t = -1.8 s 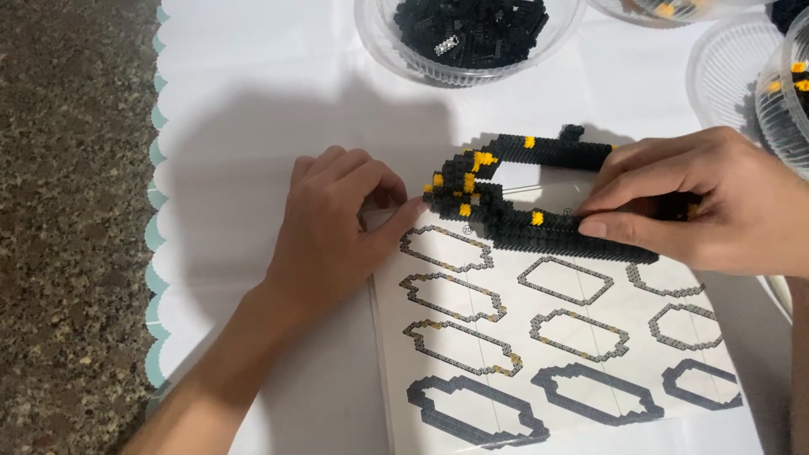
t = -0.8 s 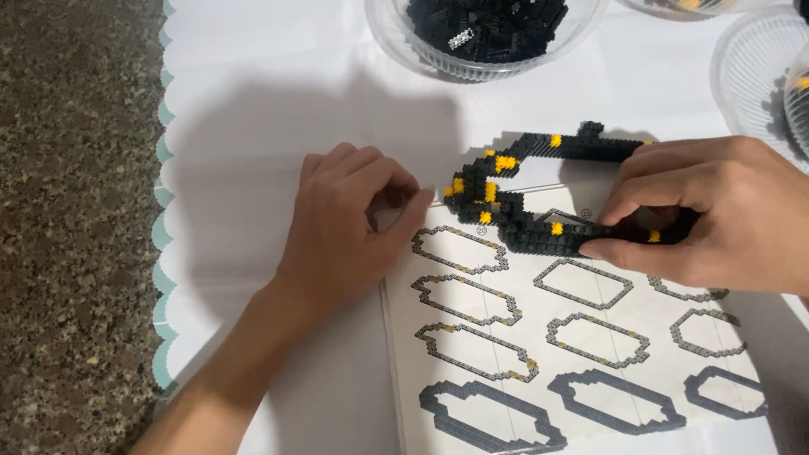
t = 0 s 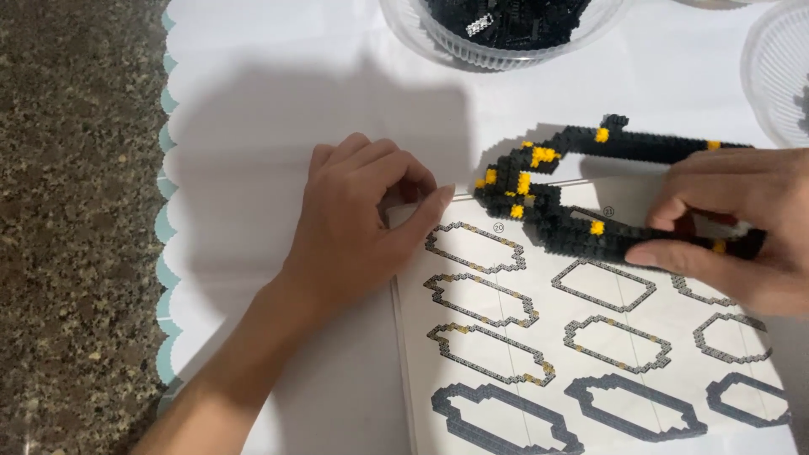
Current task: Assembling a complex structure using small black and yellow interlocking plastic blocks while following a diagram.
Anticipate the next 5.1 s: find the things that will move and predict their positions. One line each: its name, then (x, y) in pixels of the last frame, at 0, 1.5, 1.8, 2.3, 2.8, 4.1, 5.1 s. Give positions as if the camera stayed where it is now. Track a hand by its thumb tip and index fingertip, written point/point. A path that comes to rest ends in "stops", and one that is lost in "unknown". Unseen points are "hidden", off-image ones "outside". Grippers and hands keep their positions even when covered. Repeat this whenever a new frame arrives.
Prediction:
black and yellow block frame: (626, 196) (643, 269) (645, 233) (628, 247) (612, 237) (603, 258) (579, 186)
left hand: (446, 193)/(425, 206) (519, 252)/(518, 269) (484, 252)/(490, 272) (436, 261)/(353, 167) (448, 225)/(435, 199) (465, 288)/(457, 219) (419, 155)/(473, 127)
right hand: (630, 259)/(668, 242) (699, 298)/(675, 284) (692, 338)/(684, 306) (604, 372)/(637, 295) (597, 342)/(615, 264) (623, 302)/(647, 207) (561, 265)/(600, 204)

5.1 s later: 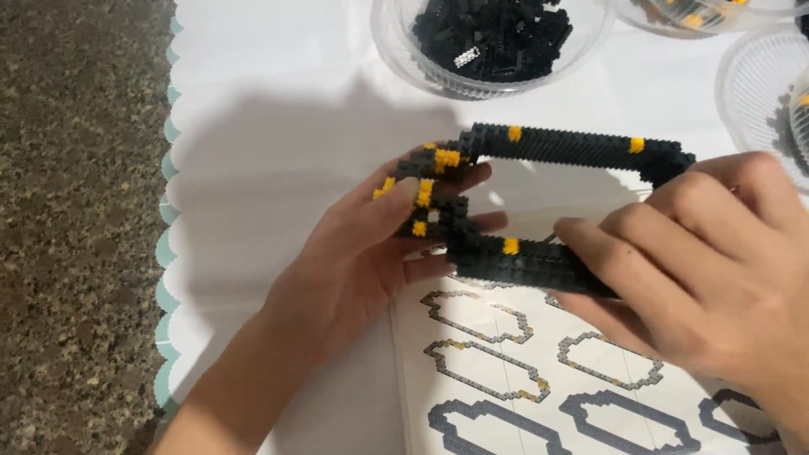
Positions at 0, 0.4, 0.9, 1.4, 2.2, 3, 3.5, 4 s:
black and yellow block frame: (556, 209) (531, 212) (500, 177) (481, 185) (535, 134) (532, 150) (537, 163) (538, 209)
left hand: (407, 184)/(459, 155) (418, 190)/(444, 168) (357, 167)/(399, 144) (356, 179)/(401, 139) (358, 153)/(378, 135) (444, 226)/(423, 226) (426, 233)/(416, 233) (401, 190)/(386, 233)
right hand: (544, 283)/(578, 225) (502, 290)/(545, 219) (765, 74)/(641, 101) (634, 138)/(582, 169) (660, 108)/(618, 136) (656, 113)/(621, 140) (660, 126)/(622, 140) (662, 228)/(637, 243)

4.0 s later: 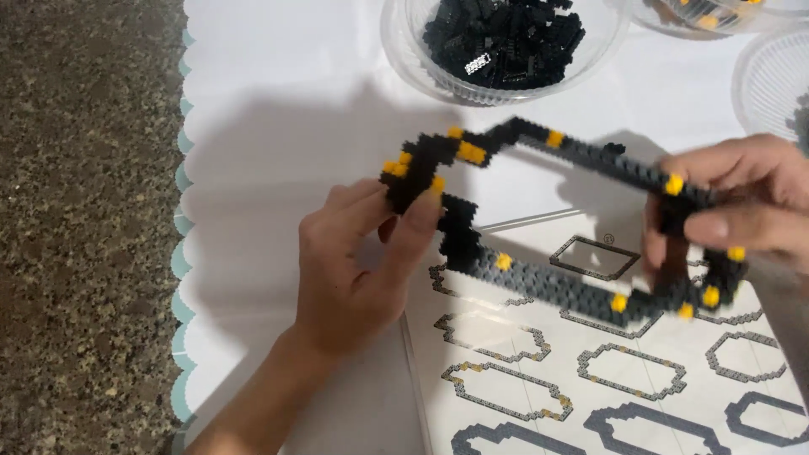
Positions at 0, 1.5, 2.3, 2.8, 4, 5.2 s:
black and yellow block frame: (562, 221) (561, 239) (562, 243) (555, 245) (524, 237) (518, 237)
left hand: (425, 207)/(408, 249) (387, 179)/(413, 257) (403, 187)/(395, 260) (438, 210)/(401, 264) (398, 170)/(383, 242) (409, 175)/(406, 230)
right hand: (690, 237)/(662, 251) (660, 261)/(652, 282) (652, 263)/(654, 283) (650, 265)/(654, 287) (643, 276)/(649, 287) (657, 277)/(631, 277)

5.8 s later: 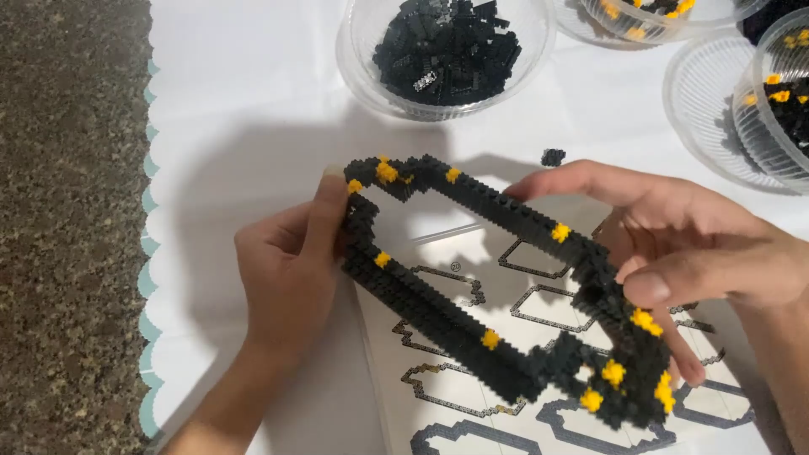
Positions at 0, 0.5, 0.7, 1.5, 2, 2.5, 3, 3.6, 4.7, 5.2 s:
black and yellow block frame: (499, 284) (506, 270) (507, 270) (492, 248) (464, 220) (471, 224) (479, 242) (449, 231) (469, 214) (477, 215)
left hand: (336, 181)/(313, 266) (316, 173)/(331, 267) (315, 178)/(331, 267) (307, 194)/(343, 264) (289, 183)/(343, 240) (306, 188)/(347, 229) (304, 191)/(304, 264) (303, 191)/(330, 250) (385, 217)/(360, 241) (393, 224)/(371, 195)
right hand: (624, 293)/(510, 203) (630, 246)/(524, 187) (629, 242)/(531, 193) (605, 222)/(524, 180) (602, 222)/(537, 157) (634, 247)/(556, 155) (654, 278)/(565, 174) (595, 258)/(534, 191) (549, 219)/(546, 202) (562, 185)/(549, 212)

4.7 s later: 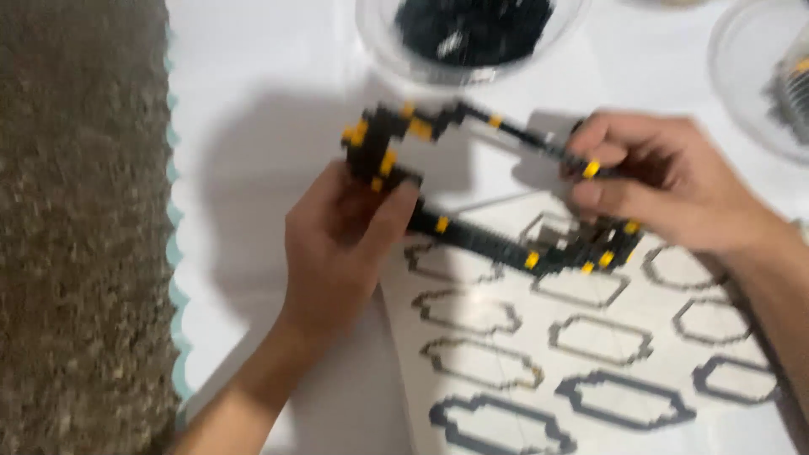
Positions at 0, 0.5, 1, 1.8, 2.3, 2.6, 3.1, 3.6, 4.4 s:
black and yellow block frame: (493, 190) (502, 190) (507, 190) (507, 192) (507, 193) (505, 191) (504, 192) (507, 184) (496, 142)
left hand: (408, 192)/(382, 216) (416, 198)/(393, 169) (444, 228)/(396, 169) (446, 229)/(398, 172) (442, 230)/(396, 172) (441, 228)/(394, 174) (440, 228)/(393, 173) (432, 218)/(391, 173) (397, 177)/(373, 153)
right hand: (576, 195)/(574, 178) (594, 159)/(577, 187) (591, 169)/(581, 186) (593, 172)/(574, 188) (613, 152)/(581, 193) (611, 154)/(571, 189) (610, 173)/(577, 182) (614, 180)/(575, 181) (681, 146)/(624, 102)

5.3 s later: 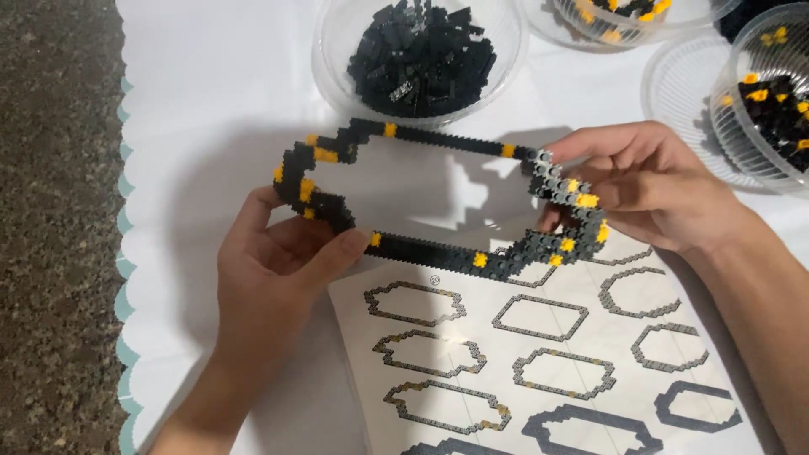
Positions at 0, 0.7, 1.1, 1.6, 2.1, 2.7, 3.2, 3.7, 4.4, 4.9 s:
right hand: (590, 201)/(539, 165) (603, 210)/(536, 170) (600, 212)/(537, 165) (576, 201)/(529, 161) (579, 211)/(527, 173) stops

